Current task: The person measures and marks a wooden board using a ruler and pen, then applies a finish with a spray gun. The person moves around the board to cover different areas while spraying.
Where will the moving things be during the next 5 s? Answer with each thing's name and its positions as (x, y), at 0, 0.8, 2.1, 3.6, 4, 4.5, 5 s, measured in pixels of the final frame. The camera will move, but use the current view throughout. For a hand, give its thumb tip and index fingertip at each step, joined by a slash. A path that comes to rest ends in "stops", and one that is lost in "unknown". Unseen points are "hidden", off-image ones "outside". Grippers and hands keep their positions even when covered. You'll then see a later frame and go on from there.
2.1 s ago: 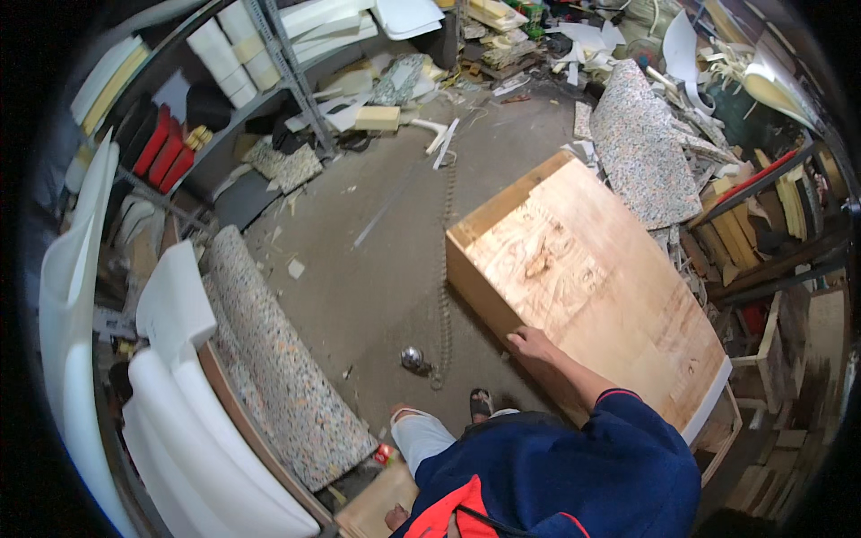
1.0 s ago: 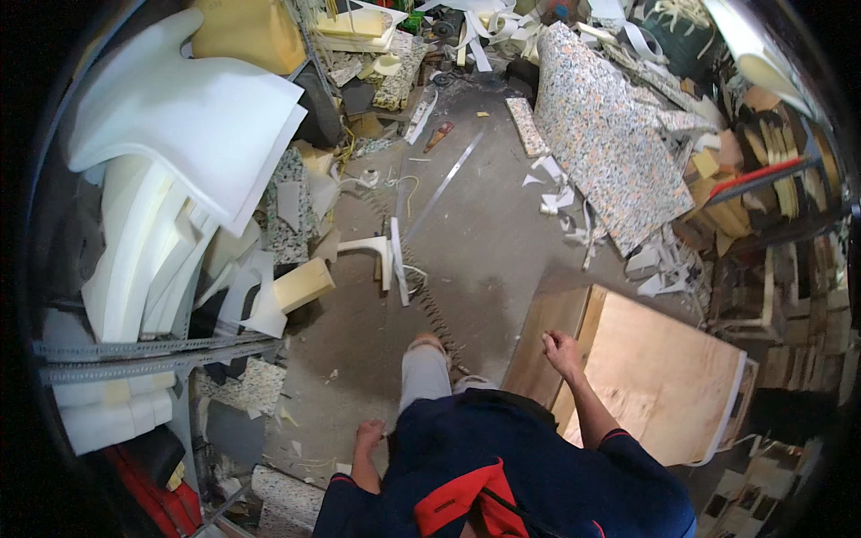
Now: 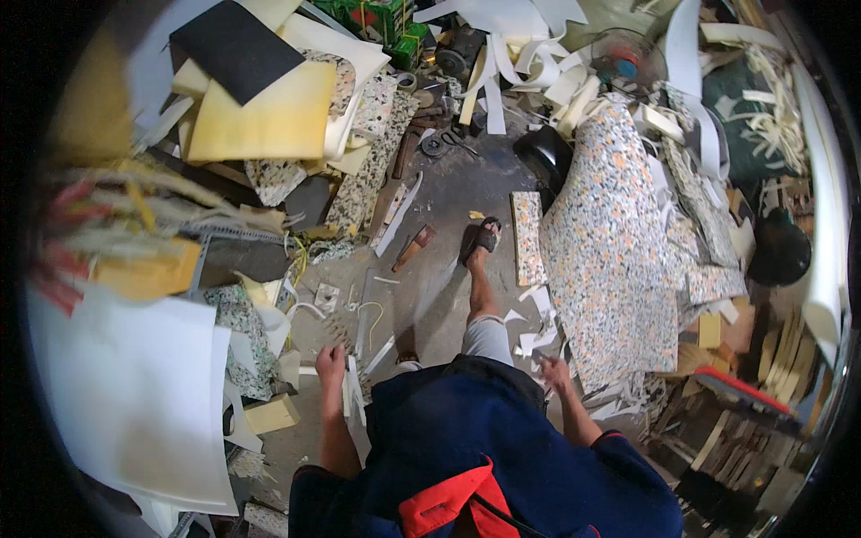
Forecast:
bunch of thin white foam scraps: (352, 383) (352, 383) (352, 383) (382, 389) hidden hidden hidden
left hand: (337, 348)/(332, 359) (493, 186)/(463, 184) (494, 315)/(482, 334) (407, 396)/(402, 396) (428, 385)/(422, 386) (339, 393)/(331, 388) (365, 403)/(365, 404)
right hand: (537, 361)/(538, 364) (463, 137)/(465, 139) (443, 225)/(447, 218) (379, 388)/(373, 388) (630, 242)/(631, 234) (415, 356)/(411, 352) (355, 403)/(360, 397)

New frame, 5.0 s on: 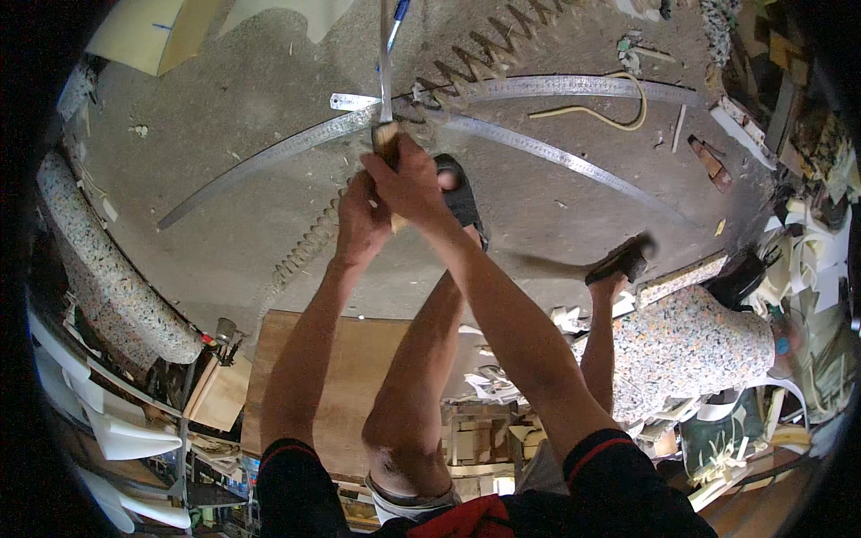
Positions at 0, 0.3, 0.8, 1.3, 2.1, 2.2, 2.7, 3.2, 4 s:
long steel ruler: (545, 152) (545, 152) (553, 160) (630, 196) (153, 343) (133, 350) (210, 460) (299, 523) (321, 474)
long knife with wooden handle: (386, 114) (580, 172) (582, 170) (663, 175) hidden (50, 320) (162, 448) (264, 494) (275, 463)
blue and silver marker pen: (396, 24) (396, 24) (344, 130) (418, 420) (327, 512) (317, 513) (247, 504) (249, 516) (337, 472)
left hand: (391, 184)/(384, 176) (369, 70)/(348, 68) (313, 157)/(301, 149) (419, 417)/(420, 420) (339, 486)/(355, 476) (322, 485)/(336, 476) (240, 478)/(240, 470) (248, 489)/(243, 483) (335, 460)/(335, 455)
right hand: (374, 157)/(391, 151) (556, 193)/(569, 192) (595, 181)/(607, 169) (667, 234)/(677, 223) (224, 487)/(146, 420) (115, 414)/(71, 352) (167, 455)/(159, 441) (265, 496)/(262, 493) (265, 462)/(266, 457)

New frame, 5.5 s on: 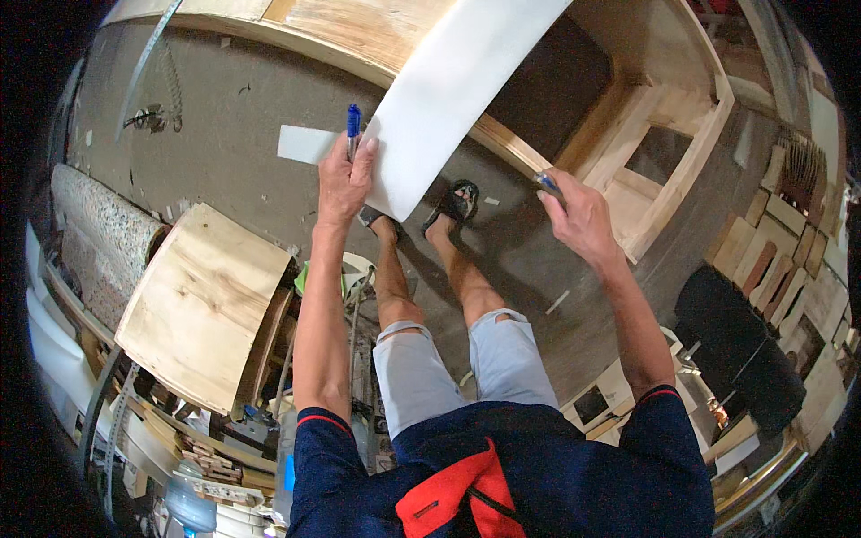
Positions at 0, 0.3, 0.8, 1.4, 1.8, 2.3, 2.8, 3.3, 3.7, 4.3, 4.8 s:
long knife with wooden handle: (541, 178) (529, 163) (523, 154) (513, 143) (482, 122) (402, 167) hidden hidden hidden hidden hidden
blue and silver marker pen: (352, 130) (350, 127) (356, 126) (359, 125) (365, 126) (318, 243) (142, 268) hidden hidden hidden hidden
wide white foam strip: (397, 175) (395, 177) (403, 175) (411, 173) (416, 176) (428, 196) (156, 37) (65, 166) (78, 176) hidden hidden
left hand: (370, 138)/(366, 140) (369, 135)/(359, 143) (375, 135)/(363, 141) (377, 135)/(365, 141) (381, 138)/(366, 142) (330, 265)/(323, 253) (145, 286)/(162, 261) unknown
right hand: (546, 196)/(549, 174) (533, 178)/(537, 159) (528, 172)/(529, 154) (521, 164)/(522, 144) (503, 143)/(503, 123) (385, 280)/(401, 226) unknown

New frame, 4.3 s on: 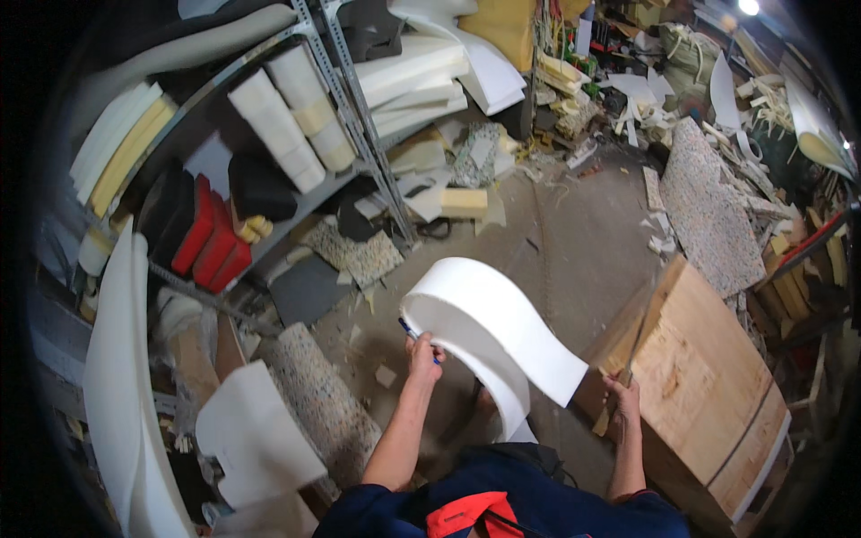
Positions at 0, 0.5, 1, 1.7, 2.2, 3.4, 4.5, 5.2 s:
long steel ruler: (741, 436) (741, 436) (741, 436) (741, 436) (741, 436) (740, 438) (721, 518) (722, 516)
long knife with wooden handle: (630, 366) (600, 284) (515, 373) (462, 466) outside outside hidden hidden
blue and silver marker pen: (414, 335) (408, 104) (453, 161) (518, 255) (603, 397) (697, 482) hidden (731, 530)
wide white foam strip: (460, 296) (460, 98) hidden hidden hidden hidden hidden hidden
left hand: (429, 333)/(424, 327) (417, 101)/(417, 101) (403, 77)/(401, 78) (514, 266)/(508, 265) (597, 402)/(586, 388) (702, 486)/(691, 488) unknown
right hand: (608, 380)/(615, 375) (588, 284)/(591, 282) (504, 367)/(505, 373) (455, 450)/(453, 462) outside outside unknown

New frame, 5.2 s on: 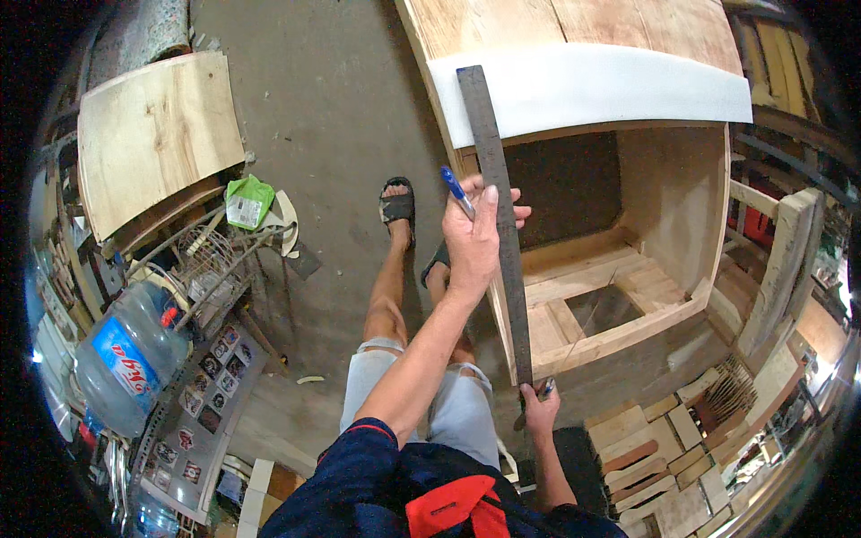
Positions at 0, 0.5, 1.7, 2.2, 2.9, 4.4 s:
long knife with wooden handle: (546, 390) (540, 397) (568, 364) (622, 233) (554, 20) (589, 32)
blue and silver marker pen: (459, 194) (448, 176) (440, 176) (441, 178) (441, 182) (541, 214)
left hand: (492, 187)/(492, 181) (488, 171)/(483, 158) (480, 167)/(476, 157) (479, 168)/(476, 156) (480, 167)/(477, 166) (489, 184)/(505, 179)
right hand: (523, 386)/(532, 388) (518, 395)/(528, 400) (551, 361)/(559, 363) (604, 277)/(613, 261) (520, 54)/(520, 32) (569, 230)/(546, 204)

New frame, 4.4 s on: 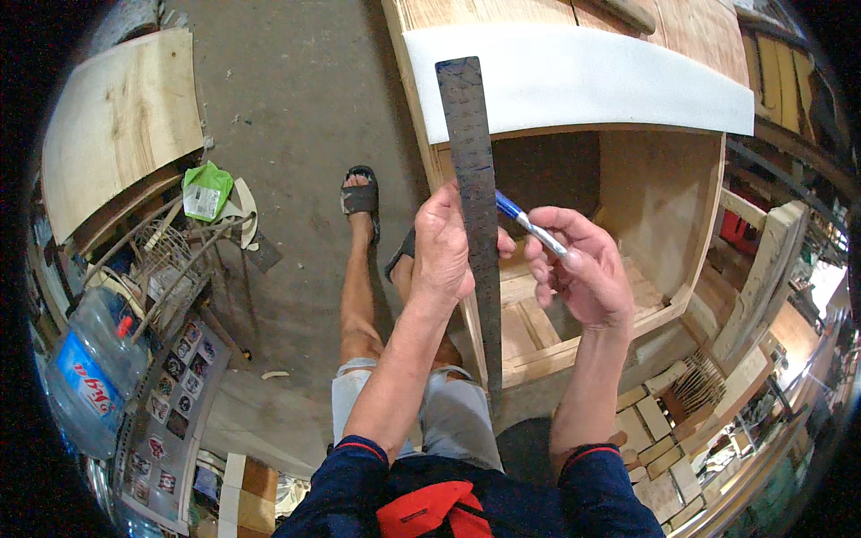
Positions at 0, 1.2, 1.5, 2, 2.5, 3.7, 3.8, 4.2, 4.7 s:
long steel ruler: (482, 222) (622, 260) (592, 265) (459, 243) (480, 231) (474, 227) stops
blue and silver marker pen: (531, 227) (652, 257) (632, 244) (750, 289) (521, 354) (510, 355) (511, 355) (508, 353) (508, 348)
left hand: (469, 187)/(489, 180) (592, 235)/(594, 258) (557, 219)/(591, 238) (436, 233)/(475, 260) (466, 204)/(490, 193) (459, 178)/(455, 162) (462, 177)/(457, 158) (464, 172)/(462, 151) (465, 171)/(465, 150)
right hand: (565, 251)/(536, 214) (670, 239)/(646, 243) (641, 225)/(616, 233) (764, 280)/(754, 262) (501, 343)/(504, 336) (486, 334)/(492, 337) (486, 333)/(492, 338) (484, 333)/(489, 334) (482, 332)/(490, 329)

